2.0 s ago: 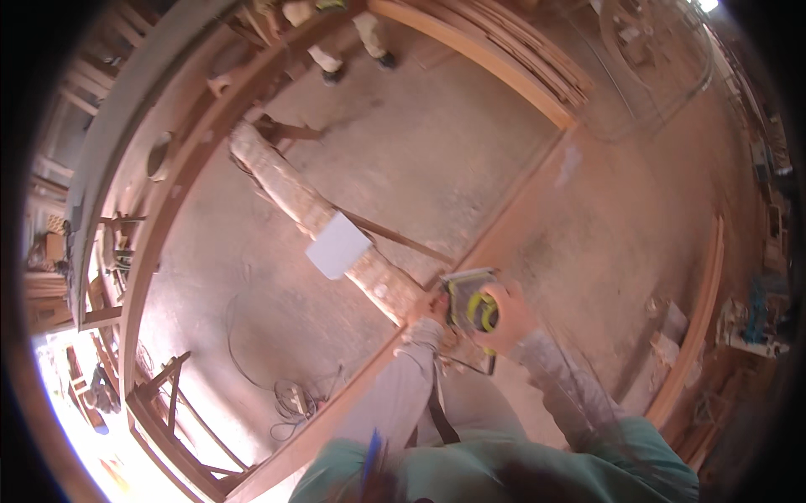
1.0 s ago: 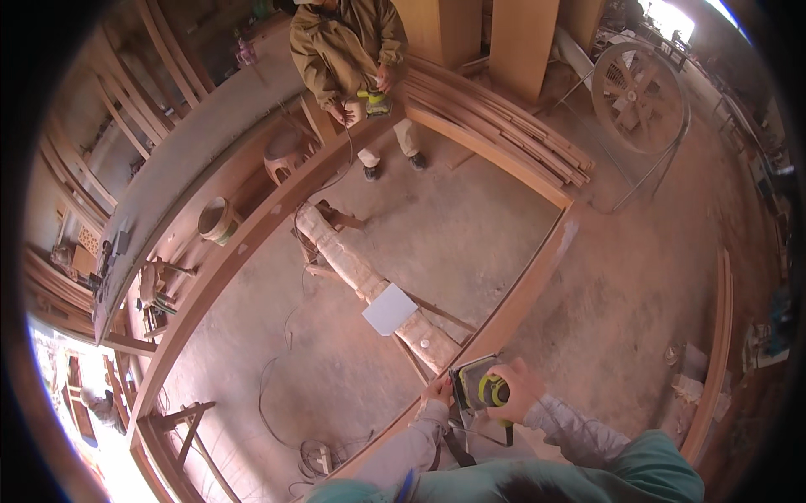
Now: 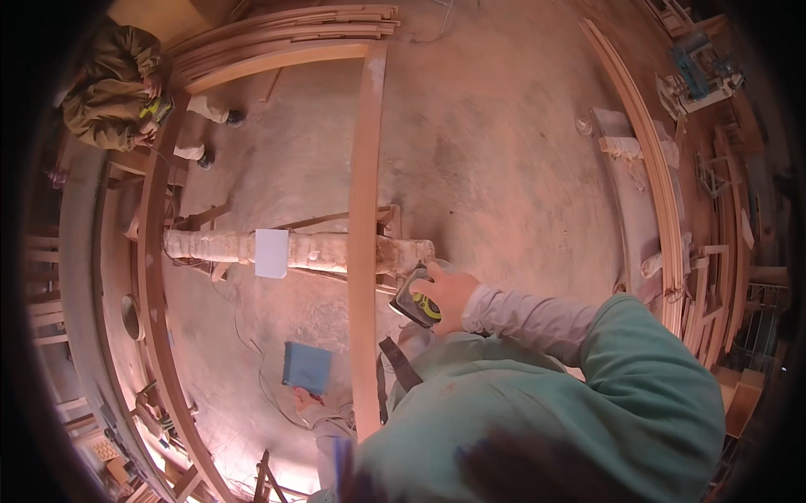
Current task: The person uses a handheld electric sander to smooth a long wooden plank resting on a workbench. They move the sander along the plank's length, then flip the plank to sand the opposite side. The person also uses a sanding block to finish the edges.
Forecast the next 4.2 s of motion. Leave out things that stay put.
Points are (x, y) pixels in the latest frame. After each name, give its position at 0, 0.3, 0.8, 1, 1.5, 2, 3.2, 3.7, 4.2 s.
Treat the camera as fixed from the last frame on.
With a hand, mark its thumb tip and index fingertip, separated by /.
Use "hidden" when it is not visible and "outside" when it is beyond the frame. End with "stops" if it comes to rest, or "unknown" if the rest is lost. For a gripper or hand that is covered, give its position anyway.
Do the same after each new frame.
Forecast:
green and grey electric sander: (417, 299) (444, 297) (534, 251) (559, 235) (557, 230) (544, 217) (395, 204) (404, 200) (389, 201)
blue sandpaper sheet: (306, 367) (312, 368) (421, 411) (455, 406) (479, 425) (410, 424) (239, 249) (229, 246) (229, 246)
pale grey sandpaper sheet: (271, 253) (271, 253) (271, 253) (271, 253) (271, 253) (271, 253) (271, 253) (274, 257) (258, 328)
left hand: (294, 384)/(303, 384) (299, 388)/(303, 385) (409, 429)/(410, 424) (442, 419)/(444, 415) (465, 430)/(465, 427) (408, 432)/(412, 423) (264, 264)/(263, 270) (284, 269)/(290, 276) (274, 338)/(282, 342)
right hand: (439, 328)/(415, 291) (459, 314)/(446, 279) (538, 250)/(529, 223) (561, 228)/(557, 208) (564, 220)/(562, 214) (545, 214)/(543, 190) (409, 213)/(404, 178) (416, 211)/(409, 175) (399, 210)/(393, 173)

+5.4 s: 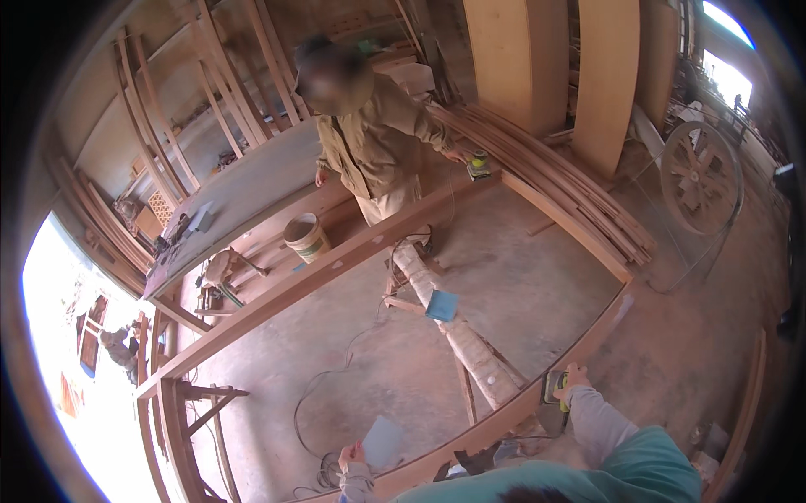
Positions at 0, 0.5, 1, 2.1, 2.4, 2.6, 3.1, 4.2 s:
green and grey electric sander: (557, 387) (558, 385) (561, 385) (565, 377) (566, 380) (561, 380) (565, 373) (554, 351)
pale grey sandpaper sheet: (382, 441) (359, 455) (365, 462) (357, 472) (362, 481) (364, 486) outside outside
left hand: (358, 442)/(356, 448) (345, 454)/(342, 461) (352, 466)/(352, 473) (354, 468)/(352, 473) (360, 478)/(359, 483) (354, 492)/(355, 496) outside outside
right hand: (555, 396)/(570, 370) (557, 393)/(572, 367) (559, 392)/(574, 366) (566, 384)/(575, 360) (570, 383)/(580, 359) (563, 385)/(575, 357) (566, 375)/(572, 349) (554, 362)/(562, 337)

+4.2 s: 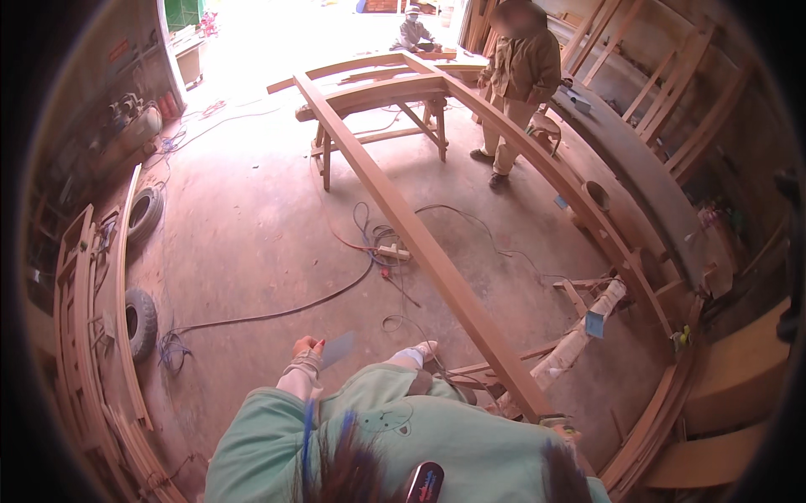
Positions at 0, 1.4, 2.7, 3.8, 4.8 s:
green and grey electric sander: (558, 425) (510, 356) (510, 350) (489, 362) (487, 362)
pale grey sandpaper sheet: (336, 348) (461, 237) (490, 257) (515, 270) (517, 306)
left hand: (321, 342)/(314, 347) (453, 219)/(445, 222) (492, 238)/(482, 240) (520, 243)/(513, 244) (521, 277)/(514, 280)
right hand: (550, 427)/(568, 430) (492, 354)/(513, 365) (498, 339)/(504, 369) (479, 354)/(476, 376) (476, 360)/(488, 377)

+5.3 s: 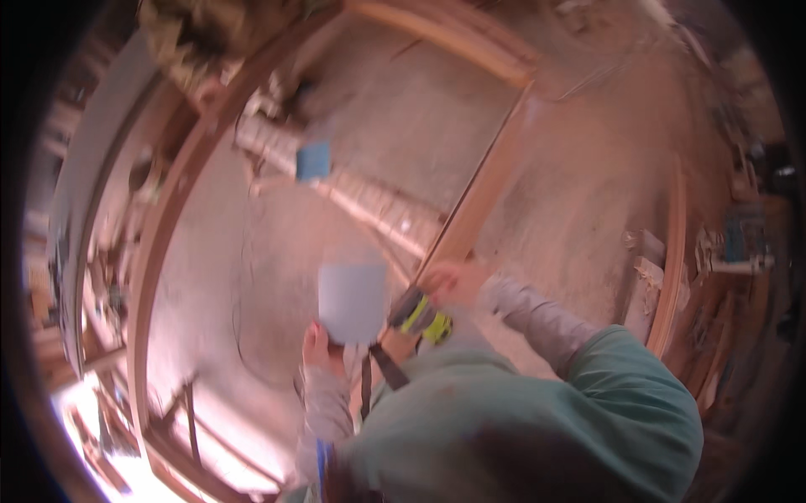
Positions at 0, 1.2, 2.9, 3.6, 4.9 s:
pale grey sandpaper sheet: (351, 302) (296, 281) (308, 284) (311, 289) (375, 286)
left hand: (315, 327)/(319, 321) (309, 317)/(309, 321) (313, 317)/(319, 318) (311, 320)/(312, 327) (386, 322)/(378, 326)

